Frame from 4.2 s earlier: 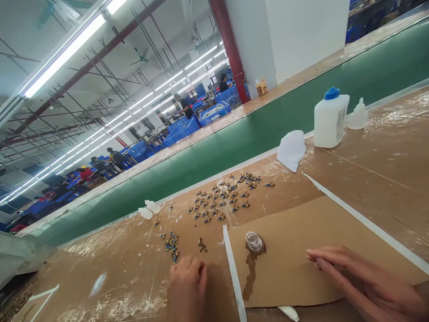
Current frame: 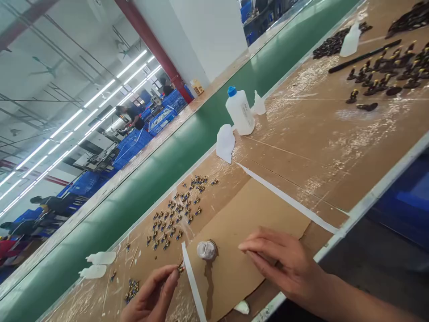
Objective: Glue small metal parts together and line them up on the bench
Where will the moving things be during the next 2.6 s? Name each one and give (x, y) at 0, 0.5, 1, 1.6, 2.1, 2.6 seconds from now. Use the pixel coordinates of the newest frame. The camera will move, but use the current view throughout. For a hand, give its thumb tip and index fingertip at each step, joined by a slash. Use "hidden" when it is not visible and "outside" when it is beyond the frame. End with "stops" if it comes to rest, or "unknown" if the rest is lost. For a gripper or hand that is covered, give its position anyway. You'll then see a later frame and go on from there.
small brass and dark metal part: (160, 276) (198, 247) (201, 245) (187, 287) outside outside

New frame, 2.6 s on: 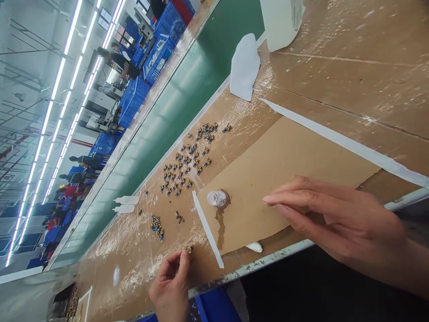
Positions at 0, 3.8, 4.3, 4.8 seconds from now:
left hand: (188, 249)/(183, 252) (174, 216)/(179, 215) (173, 221)/(179, 220) (184, 255)/(188, 246)

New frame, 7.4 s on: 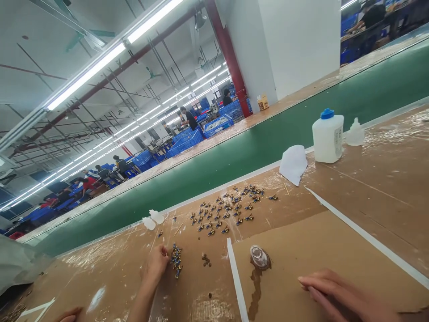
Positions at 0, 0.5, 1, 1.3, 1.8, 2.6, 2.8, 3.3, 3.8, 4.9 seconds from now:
small brass and dark metal part: (168, 253) (166, 262) (199, 260) (224, 258) (247, 248) (257, 244) (258, 245) (244, 250) (214, 290) (211, 291)

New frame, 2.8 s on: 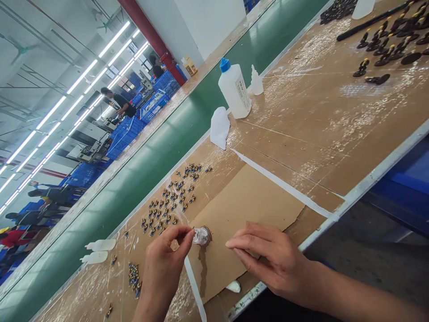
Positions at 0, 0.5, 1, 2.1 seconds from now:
small brass and dark metal part: (194, 232) (179, 247) (166, 298) (167, 296)
left hand: (193, 232)/(192, 235) (178, 251)/(173, 252) (164, 297)/(161, 303) (167, 295)/(164, 298)

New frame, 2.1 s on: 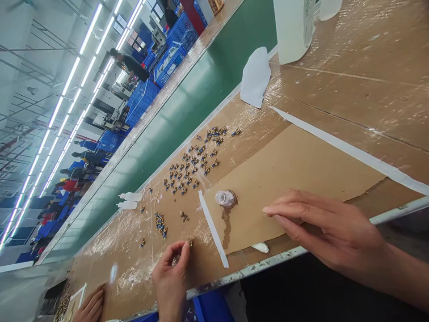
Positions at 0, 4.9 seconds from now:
left hand: (191, 241)/(187, 243) (180, 226)/(187, 228)

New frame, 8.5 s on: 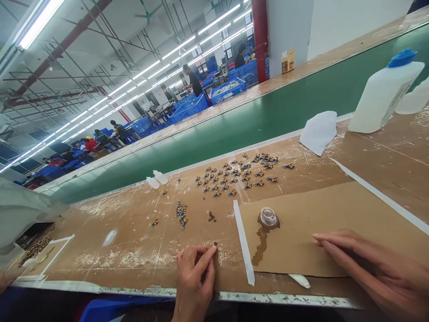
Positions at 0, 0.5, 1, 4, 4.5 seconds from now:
left hand: (208, 258)/(216, 246) (209, 259)/(217, 246) (209, 258)/(216, 246) (155, 223)/(157, 223) (159, 220)/(159, 220)

